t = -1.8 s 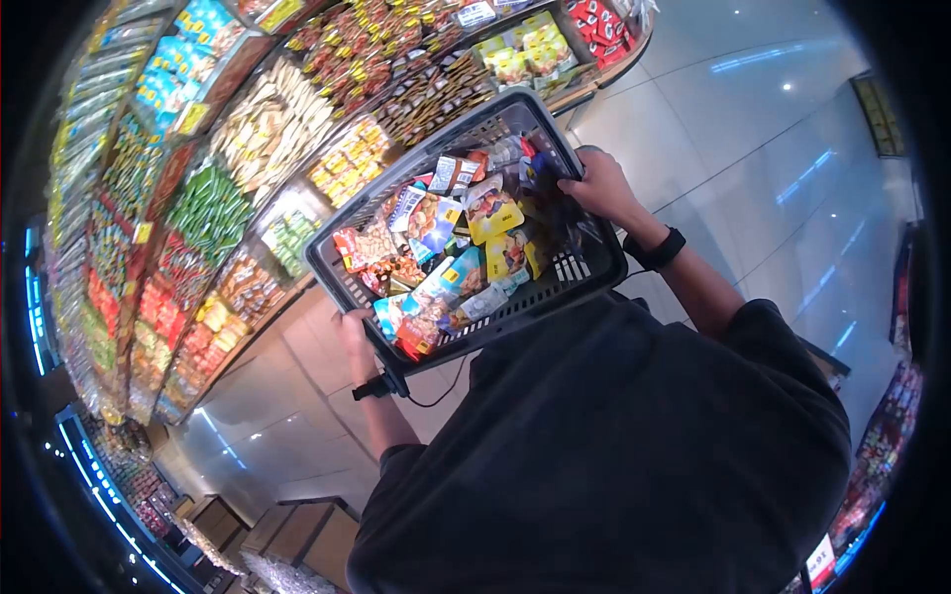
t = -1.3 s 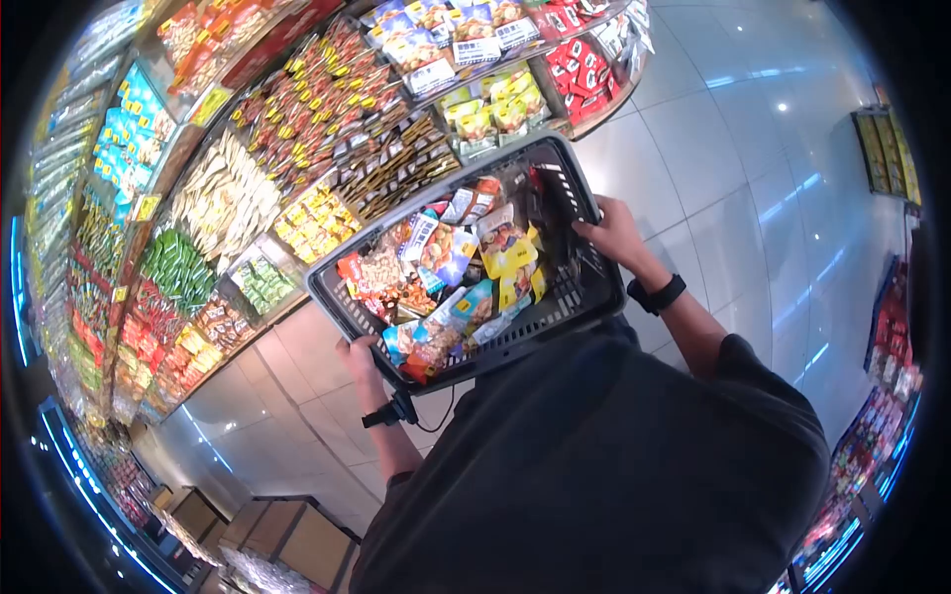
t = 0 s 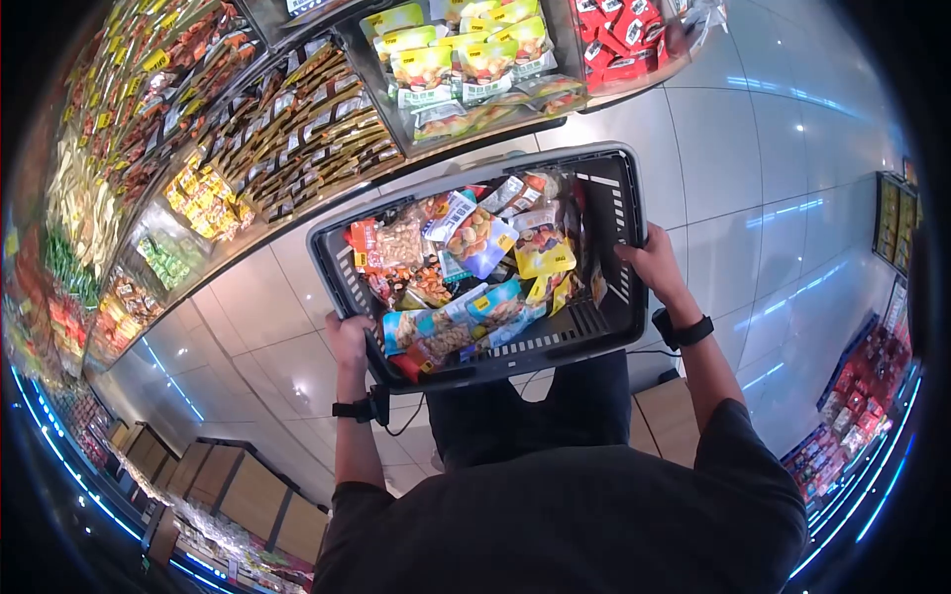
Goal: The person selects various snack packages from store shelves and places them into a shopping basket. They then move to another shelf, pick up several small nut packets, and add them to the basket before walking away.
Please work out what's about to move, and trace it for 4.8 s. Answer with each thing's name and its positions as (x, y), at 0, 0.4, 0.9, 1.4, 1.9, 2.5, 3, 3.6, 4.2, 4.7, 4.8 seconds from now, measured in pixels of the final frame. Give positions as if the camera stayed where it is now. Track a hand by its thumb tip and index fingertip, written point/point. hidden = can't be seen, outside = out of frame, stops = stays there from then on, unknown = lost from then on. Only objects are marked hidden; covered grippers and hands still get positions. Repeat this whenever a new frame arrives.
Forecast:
black shopping basket: (478, 267) (488, 292) (502, 318) (471, 344) (475, 510) (515, 550) (527, 560) (552, 567) (571, 559) (594, 525) (589, 522)
left hand: (366, 319)/(360, 312) (377, 343)/(366, 337) (388, 352)/(377, 343) (331, 370)/(330, 348) (329, 518)/(311, 493) (405, 562)/(386, 546) (416, 569)/(398, 556) (425, 573)/(407, 563) (422, 572)/(412, 558) (441, 553)/(429, 544) (443, 553)/(431, 543)
right hand: (620, 249)/(619, 239) (626, 284)/(627, 276) (630, 302)/(636, 288) (658, 325)/(657, 298) (701, 462)/(697, 436) (697, 501)/(681, 487) (713, 508)/(698, 497) (728, 518)/(716, 509) (733, 509)/(729, 496) (751, 473)/(747, 450) (749, 466)/(743, 444)

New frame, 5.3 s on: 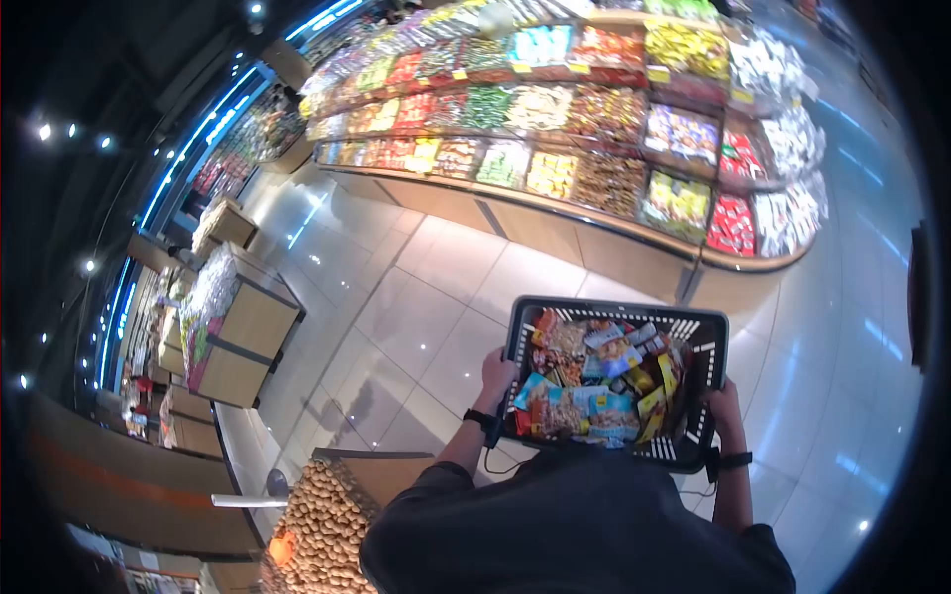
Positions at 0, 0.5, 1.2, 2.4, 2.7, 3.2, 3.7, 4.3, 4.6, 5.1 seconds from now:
black shopping basket: (609, 382) (615, 368) (679, 322) (655, 297) (657, 305) (664, 298) stops
purple and white nut packet: (609, 349) (609, 349) (609, 349) (609, 349) (609, 349) (609, 349) (609, 349) (609, 349) (669, 281) (628, 336)
left hand: (513, 369)/(515, 355) (513, 360)/(519, 350) (596, 302)/(595, 288) (583, 266)/(590, 258) (589, 280)/(594, 271) (593, 262)/(596, 254) (601, 257)/(602, 251) (593, 234)/(593, 237) (604, 227)/(607, 224) (646, 273)/(649, 258)
right hand: (704, 398)/(701, 379) (718, 386)/(716, 364) (787, 310)/(779, 299) (731, 311)/(734, 305) (731, 323)/(733, 313) (740, 316)/(742, 311) (743, 306)/(744, 305) (703, 267)/(699, 244) (688, 264)/(675, 245) (671, 263)/(667, 261)

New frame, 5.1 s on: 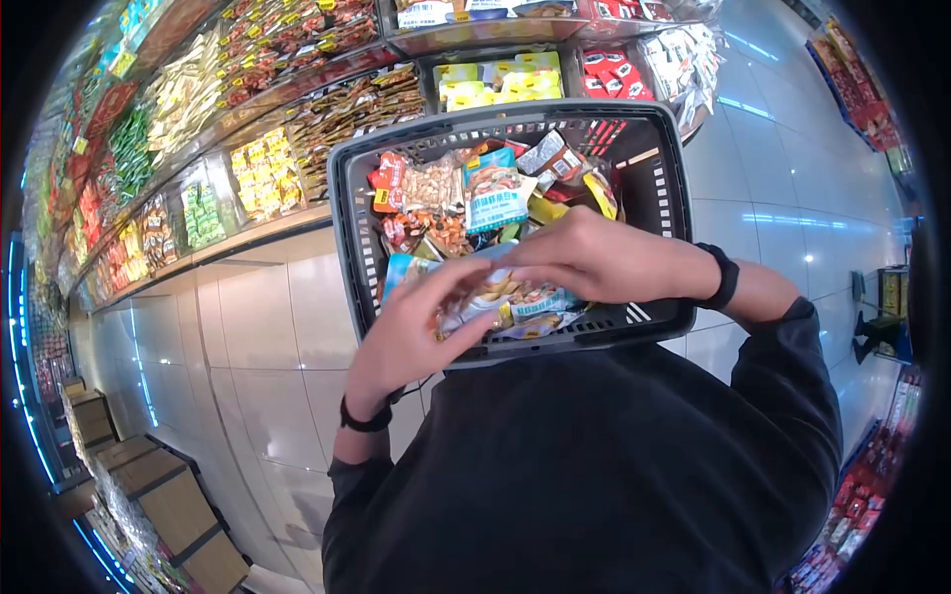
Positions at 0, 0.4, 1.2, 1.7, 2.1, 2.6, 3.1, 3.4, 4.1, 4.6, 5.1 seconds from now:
purple and white nut packet: (478, 293) (392, 265) (424, 283) (428, 288) hidden hidden hidden hidden (441, 278) stops
bunch of turquoise shrimp snack packets: (538, 300) (538, 300) (525, 262) (543, 173) (501, 166) (540, 207) (516, 193) (511, 190) (390, 151) (377, 167) (427, 170)
pair of turquoise shrimp snack packets: (496, 190) (496, 190) (496, 190) (496, 190) (496, 190) (496, 190) (496, 190) (496, 190) (496, 190) (493, 181) (581, 100)
left hand: (477, 312)/(464, 269) (389, 274)/(377, 256) (420, 289)/(408, 271) (413, 301)/(369, 224) (461, 122)/(489, 90) (514, 162)/(545, 174) (518, 188)/(534, 186) (517, 183)/(535, 178) (376, 133)/(401, 104) (332, 134)/(383, 114) (371, 128)/(440, 118)
right hand: (531, 273)/(513, 260) (532, 283)/(520, 252) (530, 260)/(546, 238) (597, 164)/(626, 152) (552, 145)/(580, 137) (543, 164)/(560, 148) (529, 165)/(531, 143) (534, 159)/(531, 139) (620, 121)/(630, 147) (517, 204)/(495, 177) (604, 133)/(614, 125)

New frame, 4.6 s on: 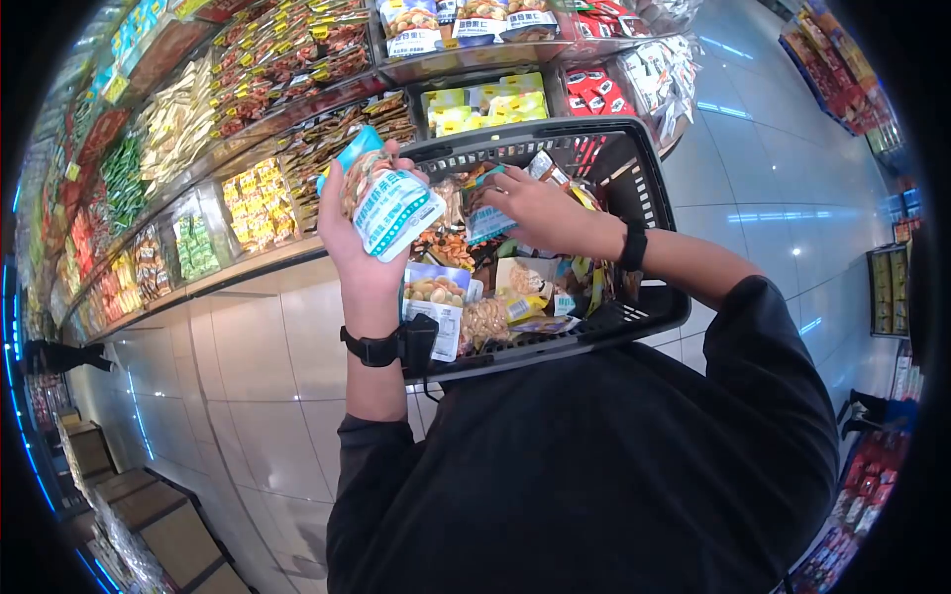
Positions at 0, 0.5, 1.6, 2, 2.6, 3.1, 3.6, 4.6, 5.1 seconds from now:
bunch of turquoise shrimp snack packets: (382, 196) (431, 200) (457, 206) (385, 213) (460, 197) (507, 218) (227, 323) (364, 331) (365, 331)
pair of turquoise shrimp snack packets: (487, 205) (569, 117) (552, 154) (593, 116) (620, 123) (533, 199) hidden hidden hidden
left hand: (335, 164)/(384, 144) (373, 158)/(439, 146) (420, 168)/(450, 168) (395, 171)/(436, 158) (453, 167)/(494, 155) (519, 215)/(524, 202) (229, 326)/(203, 280) (363, 345)/(370, 297) (369, 340)/(372, 295)
right hand: (512, 226)/(491, 201) (597, 155)/(607, 146) (571, 159)/(561, 152) (623, 129)/(603, 115) (646, 137)/(629, 126) (546, 247)/(554, 207) (571, 270)/(576, 247) (566, 162)/(565, 166) (547, 191)/(557, 180)

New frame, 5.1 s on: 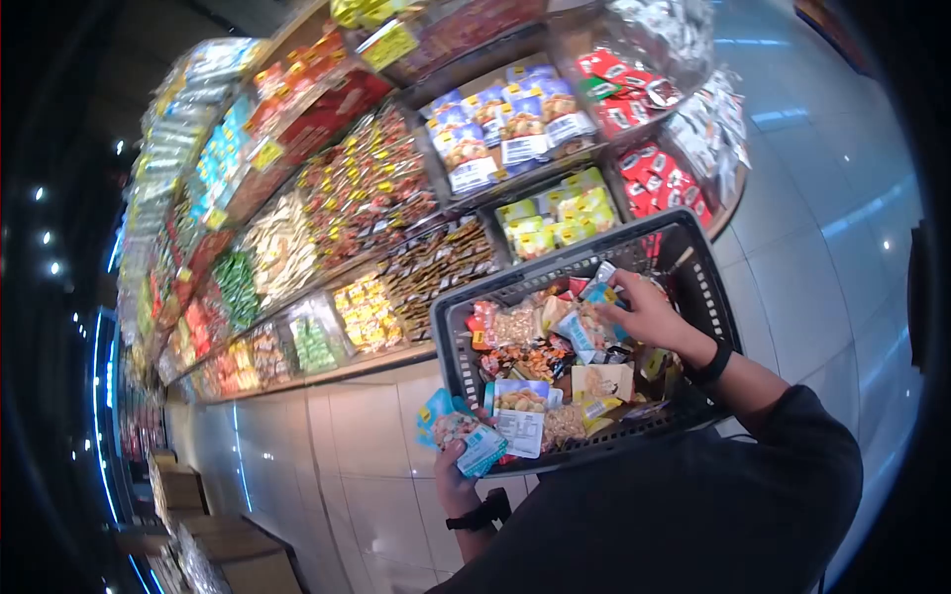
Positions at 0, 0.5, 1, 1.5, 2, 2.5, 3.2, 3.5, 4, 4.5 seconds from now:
bunch of turquoise shrimp snack packets: (459, 434) (461, 433) (486, 431) (309, 407) (152, 241) (208, 154) (217, 163) (209, 173) (209, 173) hidden
turquoise shrimp snack packet: (591, 318) (589, 318) (549, 380) hidden hidden hidden hidden hidden hidden hidden
left hand: (459, 444)/(465, 405) (467, 446)/(468, 402) (489, 458)/(491, 400) (311, 424)/(306, 391) (152, 224)/(155, 218) (210, 135)/(197, 147) (230, 149)/(204, 161) (221, 150)/(193, 151) (214, 189)/(204, 187) (426, 431)/(429, 421)
right hand: (604, 307)/(614, 293) (603, 307)/(609, 294) (548, 357)/(546, 355) (562, 334)/(561, 330) (690, 283)/(692, 270) (710, 304)/(723, 283) (712, 301)/(723, 284) (712, 301)/(723, 284) (712, 303)/(725, 280) (685, 348)/(683, 303)

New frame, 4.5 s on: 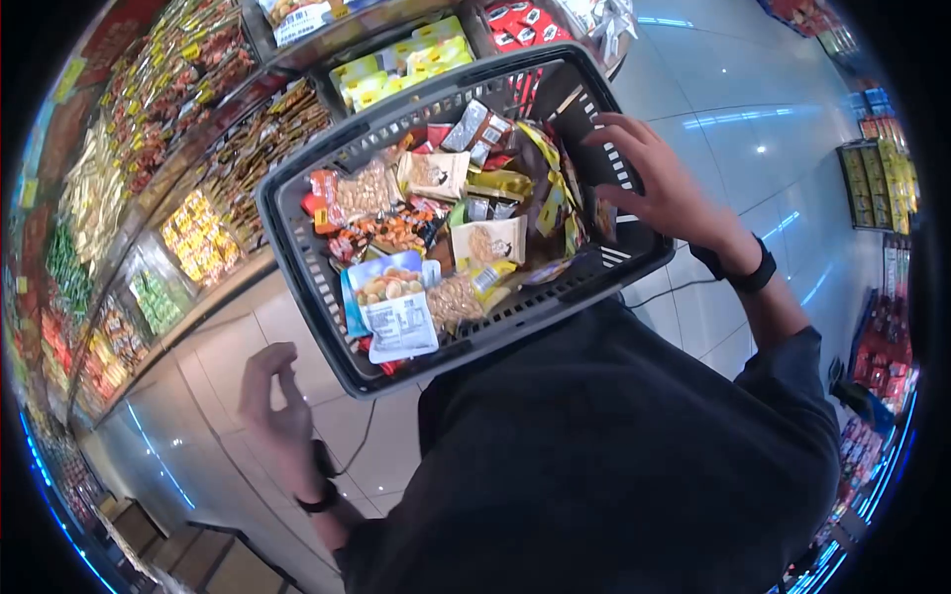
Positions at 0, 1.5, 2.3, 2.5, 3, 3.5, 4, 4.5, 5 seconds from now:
black shopping basket: (464, 220) (464, 220) (464, 220) (464, 220) (466, 202) stops
purple and white nut packet: (395, 306) (308, 354) (436, 255) (432, 234) (429, 232) (431, 238) stops
left hand: (285, 362)/(284, 347) (308, 372)/(306, 327) (422, 275)/(428, 280) (347, 299)/(330, 294) (359, 313)/(351, 317) (348, 320)/(333, 311) (349, 320)/(340, 317) stops
right hand: (604, 189)/(597, 134) (460, 227)/(441, 207) (445, 232)/(425, 231) (437, 206)/(416, 208) (436, 205)/(417, 205) (436, 211)/(423, 214) stops

